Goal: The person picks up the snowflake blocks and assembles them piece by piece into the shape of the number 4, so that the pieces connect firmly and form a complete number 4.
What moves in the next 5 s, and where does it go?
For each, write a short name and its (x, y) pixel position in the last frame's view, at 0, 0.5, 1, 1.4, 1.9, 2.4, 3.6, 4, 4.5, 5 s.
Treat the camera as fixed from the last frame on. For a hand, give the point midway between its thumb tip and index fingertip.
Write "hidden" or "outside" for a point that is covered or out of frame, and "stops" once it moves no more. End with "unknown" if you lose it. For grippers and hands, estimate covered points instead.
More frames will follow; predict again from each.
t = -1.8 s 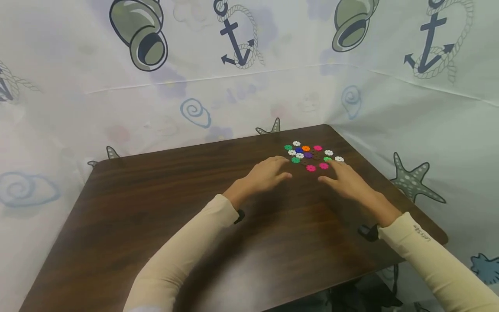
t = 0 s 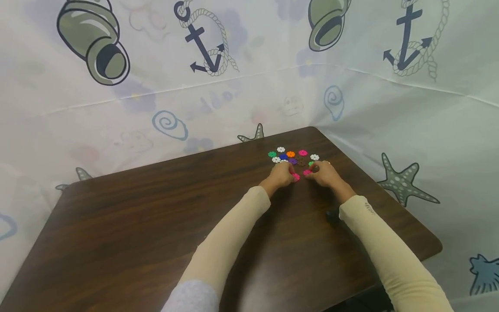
pink snowflake block: (296, 177) (285, 180) (261, 176) (243, 167) (215, 154) (218, 152) (222, 149) (219, 147) (218, 146) (213, 144)
pink snowflake block: (307, 172) (309, 178) (293, 173) (266, 159) (235, 146) (228, 147) (227, 146) (226, 144) (225, 144) (219, 142)
left hand: (288, 177) (278, 181) (254, 176) (236, 168) (213, 154) (216, 153) (221, 152) (219, 151) (218, 152) (213, 151)
right hand: (302, 173) (304, 176) (288, 171) (261, 158) (232, 143) (226, 144) (225, 146) (266, 133) (282, 154) (282, 169)

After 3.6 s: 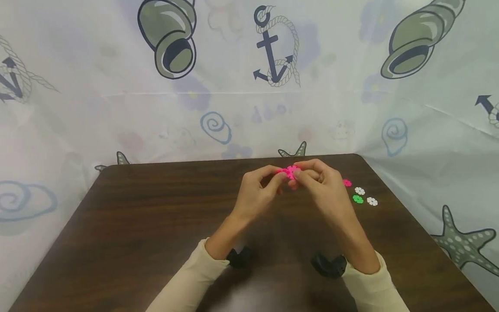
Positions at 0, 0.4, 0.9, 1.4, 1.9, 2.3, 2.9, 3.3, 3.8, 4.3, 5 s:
brown snowflake block: (332, 199) (332, 199) (332, 199) (332, 199) (330, 200) (317, 183) (314, 169) (310, 167) (306, 166) (304, 166) (300, 166)
right hand: (286, 169) (325, 160) (330, 182) (325, 197) (325, 200) (312, 182) (310, 166) (307, 164) (304, 166) (302, 166) (293, 167)

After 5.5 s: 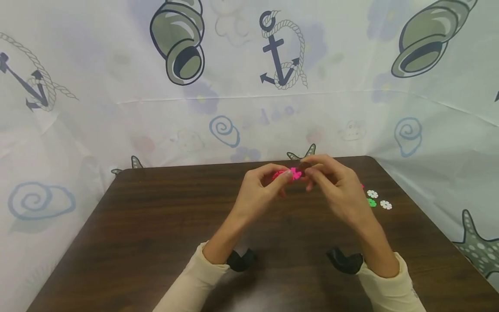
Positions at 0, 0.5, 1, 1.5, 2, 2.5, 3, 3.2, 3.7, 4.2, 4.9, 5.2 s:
green snowflake block: (331, 198) (331, 198) (331, 198) (331, 198) (331, 198) (331, 198) (331, 198) (331, 198) (330, 204) (326, 187) (317, 166) (319, 163)
right hand: (297, 168) (297, 167) (314, 163) (330, 166) (337, 177) (325, 195) (325, 202) (324, 202) (326, 204) (318, 189) (310, 162) (314, 158)

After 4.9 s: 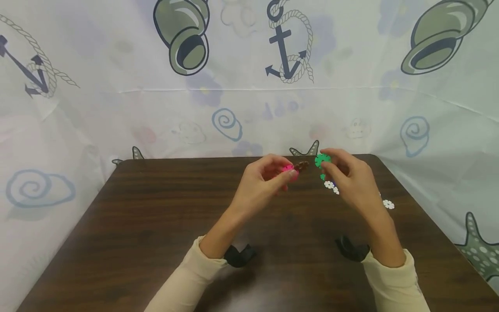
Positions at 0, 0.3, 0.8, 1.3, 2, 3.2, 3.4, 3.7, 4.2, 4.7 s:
green snowflake block: (323, 161) (324, 158) (324, 159) (320, 163) (313, 164) (306, 161) (306, 161) (306, 160) (308, 162) (310, 163)
right hand: (313, 158) (318, 154) (316, 156) (311, 161) (305, 162) (323, 166) (326, 169) (333, 174) (341, 181) (351, 189)

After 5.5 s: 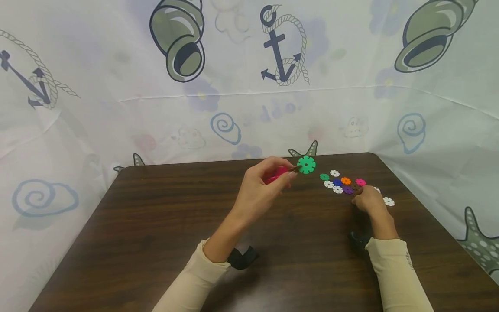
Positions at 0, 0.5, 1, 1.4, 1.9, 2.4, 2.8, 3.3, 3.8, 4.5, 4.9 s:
pink snowflake block: (282, 172) (281, 172) (281, 172) (281, 171) (281, 173) (280, 172) (277, 172) (277, 174) (271, 177) stops
brown snowflake block: (356, 197) (355, 196) (352, 196) (347, 191) (343, 182) (337, 172) (336, 164) (330, 157) (321, 160) (314, 163) (314, 163)
right hand: (349, 198) (349, 199) (345, 195) (342, 187) (337, 175) (332, 166) (329, 162) (322, 154) (313, 157) (306, 161) (308, 162)

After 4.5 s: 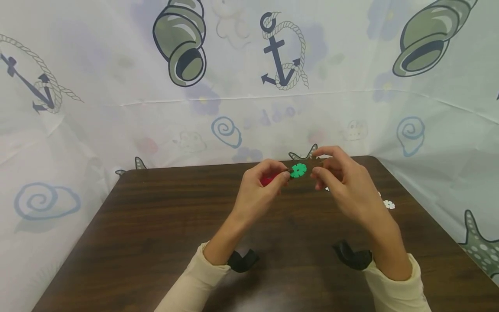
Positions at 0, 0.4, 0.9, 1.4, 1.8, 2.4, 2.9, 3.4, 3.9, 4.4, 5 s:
brown snowflake block: (288, 172) (289, 173) (288, 173) (284, 175) (286, 175) (287, 180) (288, 182) stops
brown snowflake block: (314, 165) (314, 165) (311, 164) (306, 164) stops
white snowflake block: hidden hidden (375, 194) (375, 194) (375, 194) (375, 194) (375, 194) (375, 194) (375, 194) (375, 194) (364, 194)
right hand: (306, 163) (308, 164) (303, 164) (299, 164) (300, 162) (308, 158) (334, 157) (342, 172) (352, 181) (362, 193) (356, 199)

